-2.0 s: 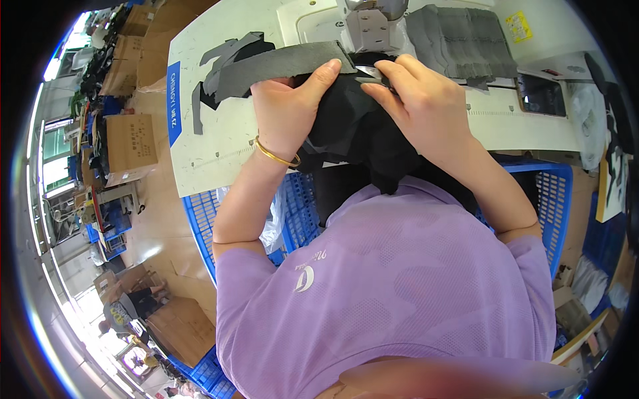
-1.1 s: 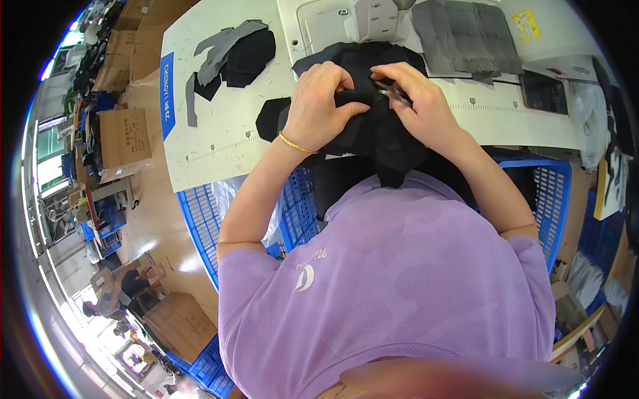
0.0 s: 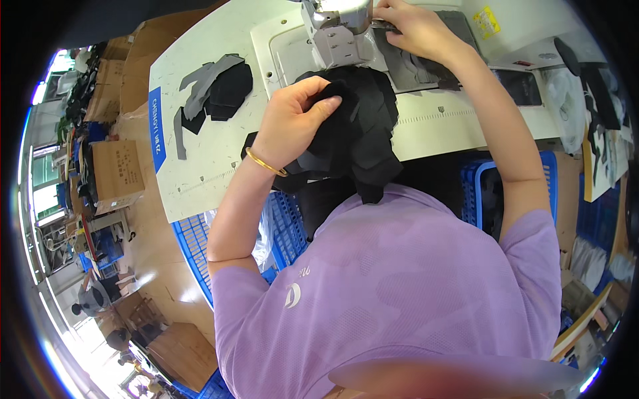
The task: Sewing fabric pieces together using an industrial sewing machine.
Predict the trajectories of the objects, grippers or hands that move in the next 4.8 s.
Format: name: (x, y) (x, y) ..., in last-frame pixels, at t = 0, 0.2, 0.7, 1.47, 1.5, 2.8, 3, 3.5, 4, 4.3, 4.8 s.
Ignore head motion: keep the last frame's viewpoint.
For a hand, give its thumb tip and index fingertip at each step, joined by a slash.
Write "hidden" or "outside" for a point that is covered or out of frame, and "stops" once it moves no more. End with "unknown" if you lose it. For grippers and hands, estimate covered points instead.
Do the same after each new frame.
metal thread snips: (382, 24) (387, 20) (389, 72) (384, 74) (384, 73) (381, 78) (373, 52) (363, 13) (363, 13) (363, 14) (373, 10)
black fabric panel: (329, 125) (326, 122) (344, 128) (339, 130) (339, 130) (328, 119) (323, 93) (305, 56) (303, 54) (293, 59) (293, 58)
curved gray fabric strip: (393, 58) (387, 55) (307, 81) (288, 101) (288, 101) (280, 85) (271, 56) (259, 14) (259, 10) stops
left hand: (339, 101)/(342, 97) (330, 92)/(331, 89) (332, 86)/(333, 77) (331, 83)/(329, 78) (331, 83)/(329, 78) (322, 62)/(324, 61) (317, 37)/(318, 38) (311, 9)/(311, 17) (307, 7)/(305, 5) (308, 14)/(309, 8) (309, 18)/(310, 9)
right hand: (391, 25)/(385, 16) (399, 24)/(390, 14) (356, 88)/(361, 82) (359, 95)/(367, 96) (359, 95)/(367, 96) (356, 84)/(353, 100) (347, 59)/(348, 80) (337, 24)/(336, 50) (333, 23)/(336, 52) (341, 25)/(334, 51) (340, 18)/(339, 44)

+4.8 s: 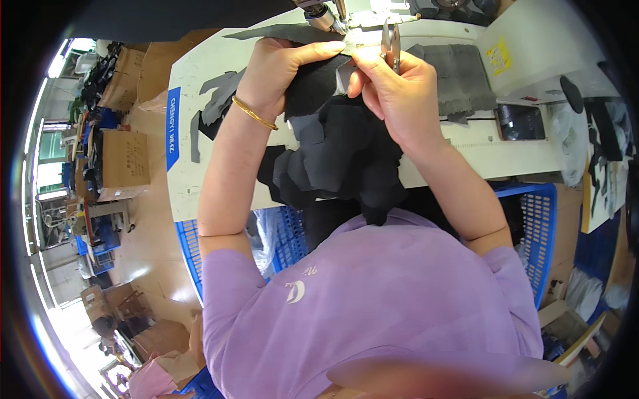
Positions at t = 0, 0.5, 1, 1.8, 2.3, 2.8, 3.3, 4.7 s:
metal thread snips: (391, 47) (381, 54) (379, 61) (385, 75) (365, 116) (358, 117) (364, 91) (370, 116)
black fabric panel: (315, 85) (302, 70) (301, 61) (305, 61) (327, 153) (333, 154) (323, 162) (251, 114)
curved gray fabric strip: (290, 32) (287, 21) (286, 18) (281, 18) (276, 120) (288, 123) (286, 123) (235, 94)
left hand: (332, 47)/(334, 38) (323, 36)/(328, 26) (313, 26)/(317, 15) (305, 24)/(314, 17) (314, 103)/(304, 94) (323, 110)/(315, 103) (318, 116)/(308, 113) (304, 122)/(292, 127)
right hand: (361, 52)/(358, 77) (357, 63)/(341, 75) (357, 71)/(341, 79) (370, 84)/(353, 98) (364, 129)/(379, 113) (357, 131)/(375, 123) (363, 111)/(371, 97) (368, 127)/(369, 123)

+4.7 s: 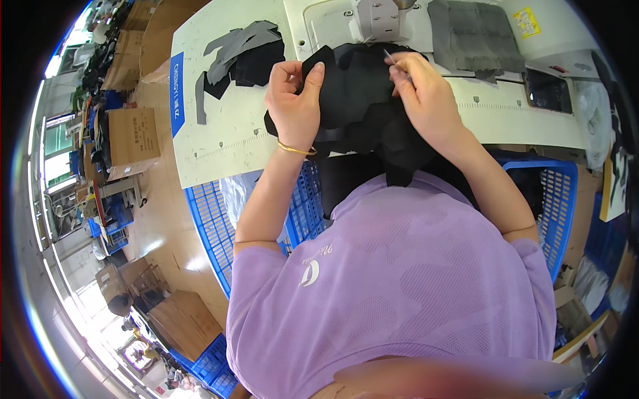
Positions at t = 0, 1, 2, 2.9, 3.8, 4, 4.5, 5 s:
metal thread snips: (395, 64) (423, 66) (446, 4) (417, 49) (424, 55) (419, 57) (418, 66) (421, 58)
black fabric panel: (334, 85) (381, 100) (365, 97) (381, 102) (389, 105) (378, 103) (378, 110) (381, 109)
curved gray fabric strip: hidden hidden (442, 37) (333, 55) (339, 53) (339, 49) (330, 69) (325, 76)
left hand: (322, 69)/(308, 75) (344, 105)/(362, 96) (366, 61)/(365, 56) (367, 63)/(366, 58) (380, 77)/(378, 65) (371, 70)/(371, 58) (376, 61)/(379, 61) (371, 57)/(379, 61)
right hand: (393, 75)/(394, 72) (400, 79)/(401, 77) (447, 10)/(448, 2) (392, 56)/(399, 61) (401, 62)/(414, 64) (401, 65)/(409, 67) (402, 70)/(409, 75) (400, 68)/(406, 73)

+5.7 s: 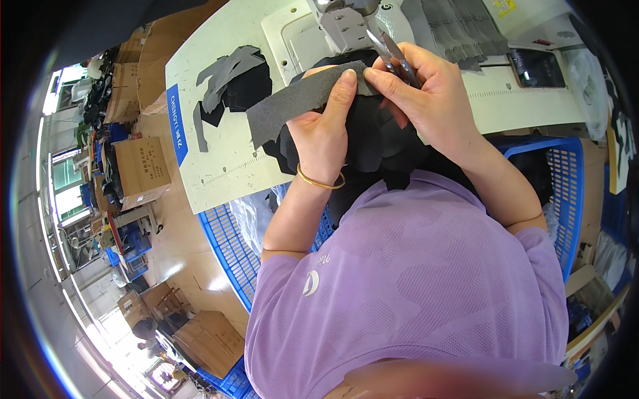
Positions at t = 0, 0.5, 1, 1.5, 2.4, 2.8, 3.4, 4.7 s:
metal thread snips: (394, 59) (404, 75) (386, 72) (383, 56) outside outside outside (361, 12)
black fabric panel: (362, 123) (360, 115) (351, 108) (348, 96) (315, 45) (306, 41) (298, 48) (288, 25)
curved gray fabric strip: (303, 94) (300, 95) (289, 83) (283, 67) (259, 5) outside outside outside
left hand: (348, 75)/(350, 72) (337, 68)/(340, 65) (331, 55)/(336, 54) (328, 44)/(329, 45) outside outside (311, 2)/outside outside
right hand: (371, 72)/(378, 78) (382, 78)/(382, 89) (365, 80)/(372, 82) (364, 59)/(371, 70) (344, 5)/(355, 36) (340, 6)/(350, 35) (347, 3)/(340, 26) (334, 28)/(326, 42)

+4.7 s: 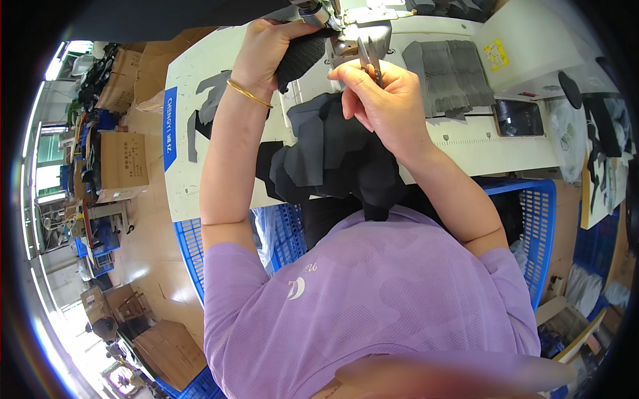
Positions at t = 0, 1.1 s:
metal thread snips: (370, 61) (355, 107)
curved gray fabric strip: (283, 16) (259, 25)
left hand: (319, 23)/(324, 14) (298, 35)/(302, 26)
right hand: (345, 72)/(334, 83) (362, 111)/(351, 122)

